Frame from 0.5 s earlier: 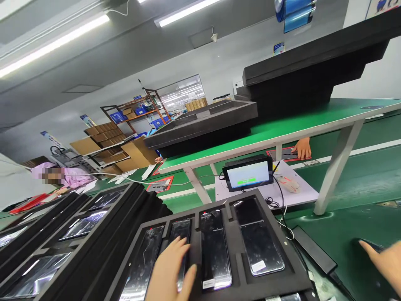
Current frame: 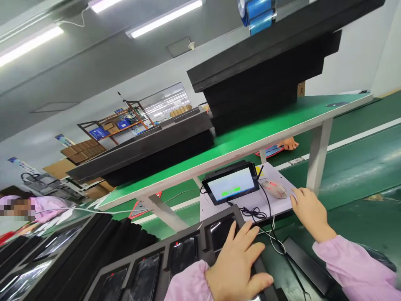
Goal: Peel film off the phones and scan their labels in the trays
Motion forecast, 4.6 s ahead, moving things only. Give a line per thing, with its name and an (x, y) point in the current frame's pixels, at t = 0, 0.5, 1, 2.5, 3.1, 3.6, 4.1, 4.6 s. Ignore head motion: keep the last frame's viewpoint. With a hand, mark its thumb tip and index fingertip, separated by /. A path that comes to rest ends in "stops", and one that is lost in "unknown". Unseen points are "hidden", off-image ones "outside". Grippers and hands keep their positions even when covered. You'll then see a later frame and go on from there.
left hand: (273, 280)/(262, 247) (255, 256)/(261, 248) (255, 258)/(261, 249) (263, 264)/(268, 249) stops
right hand: (289, 193)/(287, 190) (273, 187)/(271, 184) (274, 186)/(271, 182) (270, 186)/(269, 182) stops

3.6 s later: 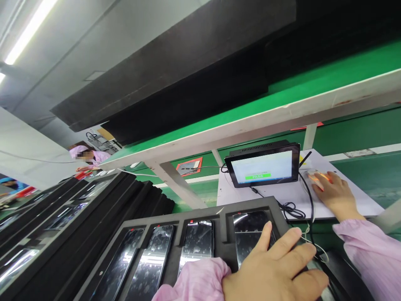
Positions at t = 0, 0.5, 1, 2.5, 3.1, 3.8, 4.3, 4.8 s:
left hand: (312, 292)/(324, 276) (313, 292)/(323, 274) (313, 293)/(324, 275) outside/(328, 279) outside/(327, 279) outside/(324, 279) (320, 294)/(322, 279) (320, 296)/(324, 280)

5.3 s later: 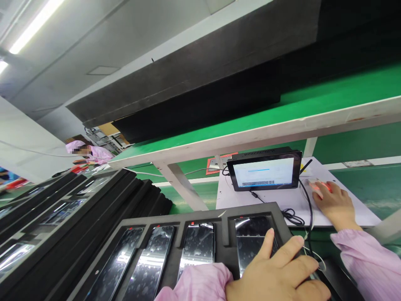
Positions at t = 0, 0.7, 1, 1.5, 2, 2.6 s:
left hand: outside/(323, 288) outside/(323, 288) outside/(323, 288) outside/(325, 286) (280, 254)/(273, 221) (282, 252)/(275, 220)

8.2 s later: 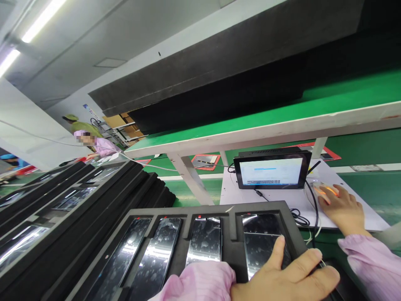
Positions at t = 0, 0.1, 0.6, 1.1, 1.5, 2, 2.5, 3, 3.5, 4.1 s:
left hand: outside outside outside (291, 251)/(280, 215) (293, 253)/(282, 219) (292, 250)/(282, 219) (305, 272)/(290, 231) unknown

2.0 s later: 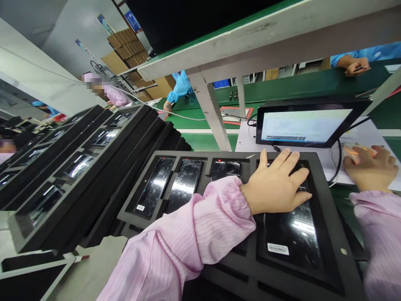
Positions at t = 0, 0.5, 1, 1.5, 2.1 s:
left hand: (308, 193)/(304, 169) (318, 208)/(309, 180) unknown

